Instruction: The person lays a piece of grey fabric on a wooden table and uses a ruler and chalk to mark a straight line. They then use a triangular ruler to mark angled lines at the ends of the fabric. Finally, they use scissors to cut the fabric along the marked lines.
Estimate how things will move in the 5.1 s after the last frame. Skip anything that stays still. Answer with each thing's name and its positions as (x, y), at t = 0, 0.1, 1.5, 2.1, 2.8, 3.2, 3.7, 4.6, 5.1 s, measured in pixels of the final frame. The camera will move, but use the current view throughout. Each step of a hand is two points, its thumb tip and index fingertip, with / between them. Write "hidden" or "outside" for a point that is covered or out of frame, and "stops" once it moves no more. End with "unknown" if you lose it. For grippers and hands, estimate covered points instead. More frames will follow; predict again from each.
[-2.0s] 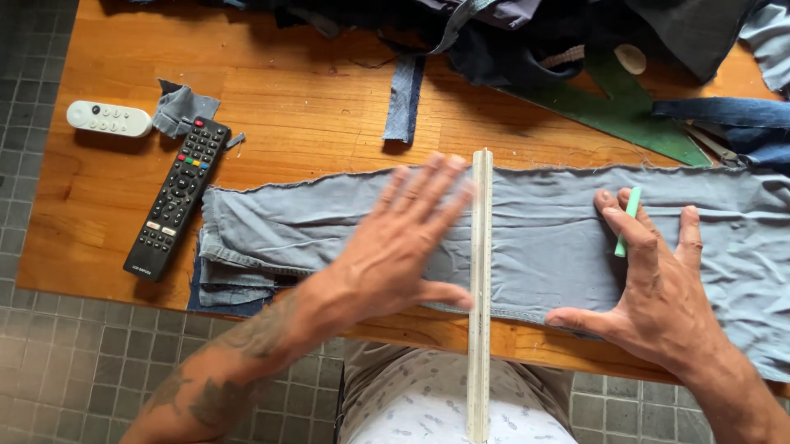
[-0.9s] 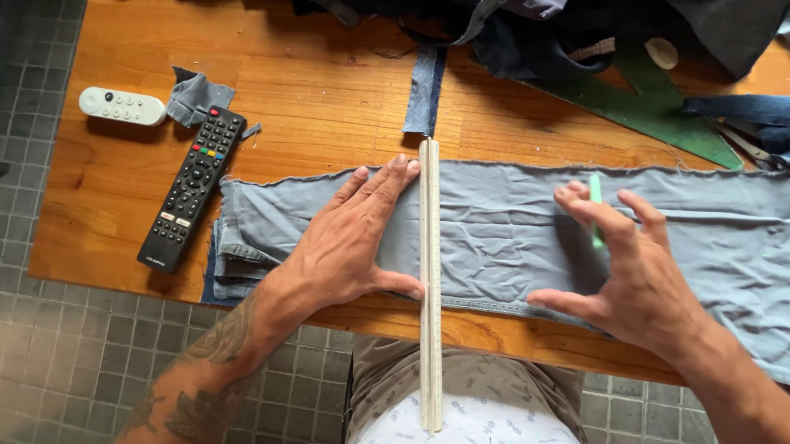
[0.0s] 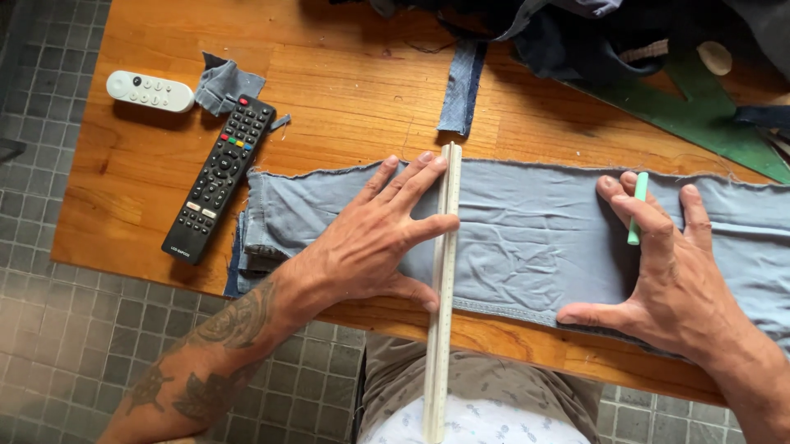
grey fabric piece: (531, 241) (531, 241) (531, 241) (531, 241) (531, 241) (531, 241) (531, 241) (541, 257) (548, 265)
long white ruler: (443, 294) (436, 291) (434, 290) (434, 290) (431, 291) (398, 125) (387, 57) stops
light green chalk stick: (638, 208) (639, 209) (489, 248) (481, 248) (535, 235) (627, 272) outside outside outside
green triangular ruler: (691, 105) (691, 105) (691, 105) (691, 105) (691, 105) (691, 105) (691, 105) (703, 110) (708, 123)
left hand: (442, 314)/(458, 226) (434, 314)/(450, 223) (435, 313)/(449, 229) (432, 316)/(449, 228) (428, 314)/(449, 227) (396, 132)/(376, 56) (375, 42)/(345, 7) (492, 325)/(565, 193) (534, 331)/(596, 204)
right hand: (566, 326)/(616, 201) (566, 326)/(618, 202) (485, 253)/(472, 243) (479, 257)/(463, 244) (532, 241)/(520, 229) (611, 298)/(596, 278) (754, 165)/(757, 143) (711, 157)/(770, 94) (749, 186)/(769, 129)

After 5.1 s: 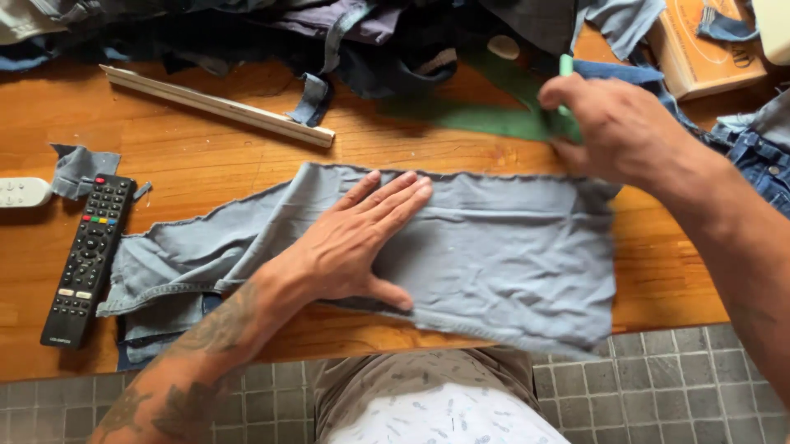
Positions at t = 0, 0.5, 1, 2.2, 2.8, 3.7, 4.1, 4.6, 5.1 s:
grey fabric piece: (413, 253) (373, 237) stops
light green chalk stick: (565, 81) (587, 65) (597, 71) (586, 239) (654, 266) (660, 266) (662, 265) (639, 261) (369, 225)
green triangular ruler: (506, 101) (522, 121) (520, 121) (497, 299) (513, 295) (505, 291) (505, 288) (501, 282) (492, 290)
left hand: (412, 314)/(429, 190) (465, 127)/(419, 91) (450, 87)/(442, 64) (479, 368)/(471, 331) (486, 341)/(480, 281) (477, 333)/(476, 277) (481, 333)/(480, 278) (474, 328)/(474, 273) (477, 343)/(475, 276)
right hand: (555, 143)/(548, 96) (532, 165)/(561, 69) (535, 167)/(573, 64) (567, 294)/(557, 253) (594, 296)/(621, 267) (599, 295)/(630, 266) (600, 293)/(631, 264) (659, 281)/(624, 244) (378, 231)/(360, 223)

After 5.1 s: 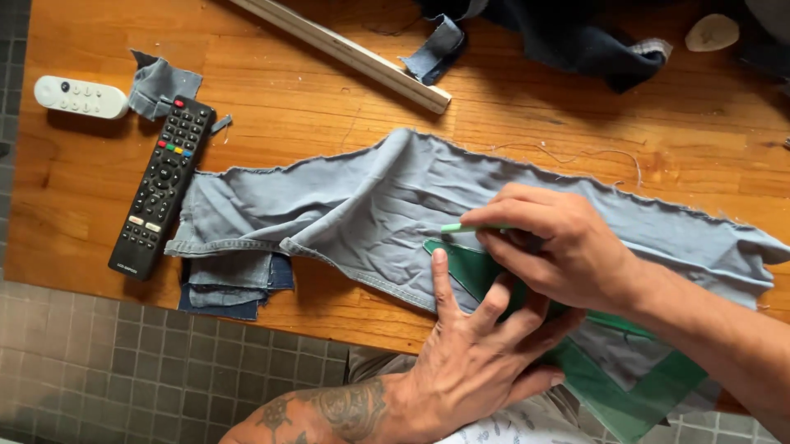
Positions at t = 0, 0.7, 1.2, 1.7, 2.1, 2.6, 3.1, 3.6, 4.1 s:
light green chalk stick: (475, 227) (494, 250) (504, 200) (548, 194) (545, 196) (504, 218) (460, 219) (493, 224) (630, 262)
right hand: (484, 237)/(464, 222) (519, 263)/(496, 251) (497, 198)/(495, 204) (547, 190)/(540, 196) (544, 193)/(536, 199) (499, 226)/(492, 218) (454, 223)/(460, 227) (483, 227)/(488, 236) (621, 268)/(620, 276)

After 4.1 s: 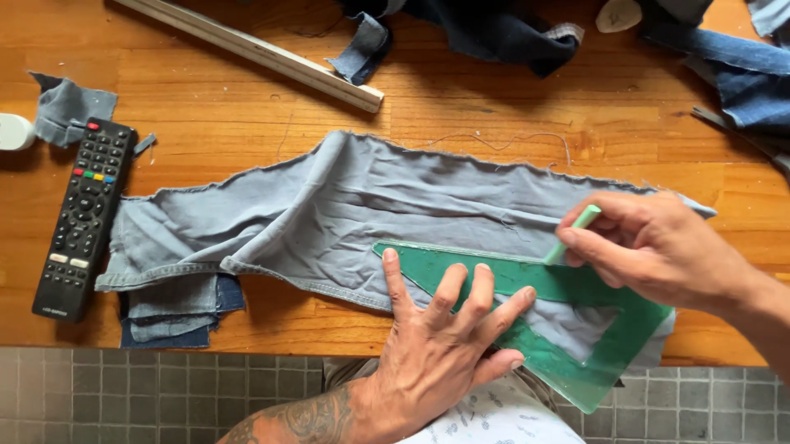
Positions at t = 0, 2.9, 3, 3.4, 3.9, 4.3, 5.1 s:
grey fabric piece: (413, 222) hidden hidden (473, 230) (476, 242) (483, 233) (483, 233)
light green chalk stick: (571, 234) hidden hidden (701, 222) (578, 225) (601, 217) (528, 308)
green triangular ruler: (555, 308) (711, 318) (667, 316) (598, 312) (475, 320) (480, 324) (500, 307)
left hand: (521, 362)/(529, 291) (446, 290)/(450, 187) (388, 270)/(383, 209) (378, 296)/(351, 178) (308, 309)/(284, 205) (300, 281)/(269, 187) (388, 272)/(415, 218)

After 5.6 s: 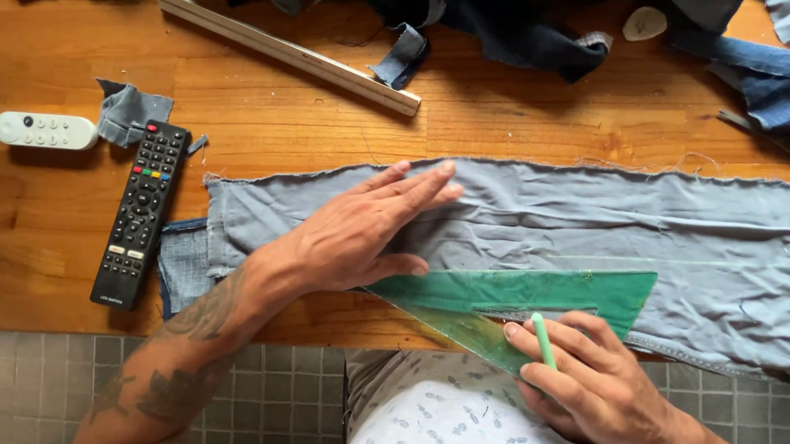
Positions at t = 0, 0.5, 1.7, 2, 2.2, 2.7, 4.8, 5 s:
light green chalk stick: (544, 343) (499, 319) (677, 289) (675, 289) (677, 290) (705, 296) (752, 291) (751, 293)
green triangular ruler: (531, 308) (502, 291) (500, 297) (504, 294) (506, 293) (531, 297) (575, 294) (570, 296)
left hand: (429, 270)/(455, 185) (391, 268)/(400, 174) (357, 261)/(354, 174) (356, 267)/(351, 170) (358, 266)/(353, 170) (368, 267)/(354, 168) (409, 253)/(364, 160) (408, 254)/(364, 160)
right hand: (519, 388)/(530, 373) (474, 365)/(477, 339) (585, 315)/(638, 277) (587, 317)/(643, 278) (589, 316)/(640, 278) (616, 317)/(669, 285) (667, 324)/(709, 286) (660, 316)/(714, 286)

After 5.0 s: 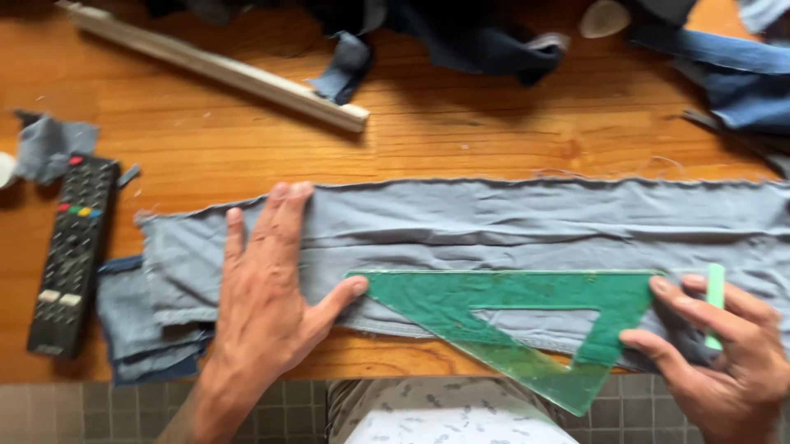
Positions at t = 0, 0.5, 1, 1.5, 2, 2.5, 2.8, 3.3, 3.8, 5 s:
light green chalk stick: (715, 306) (709, 304) (541, 287) (374, 270) (383, 265) (471, 265) (446, 269) (428, 274) (475, 267) (585, 269)
green triangular ruler: (531, 321) (532, 317) (541, 308) (527, 336) (521, 333) (526, 319) (529, 318) (531, 318) (533, 316) (525, 323)
left hand: (362, 284)/(304, 191) (358, 286)/(304, 194) (441, 371)/(446, 301) (412, 330)/(440, 298) (420, 335)/(439, 299) (437, 365)/(443, 301) (425, 378)/(445, 305) (423, 385)/(446, 303) (422, 391)/(445, 306) (419, 391)/(447, 308)
right hand: (626, 329)/(678, 299) (623, 331)/(672, 292) (717, 310)/(690, 269) (397, 271)/(380, 265) (411, 268)/(387, 262) (506, 274)/(473, 262) (485, 276)/(451, 265) (461, 284)/(435, 271) (502, 279)/(489, 264) (616, 277)/(587, 260)

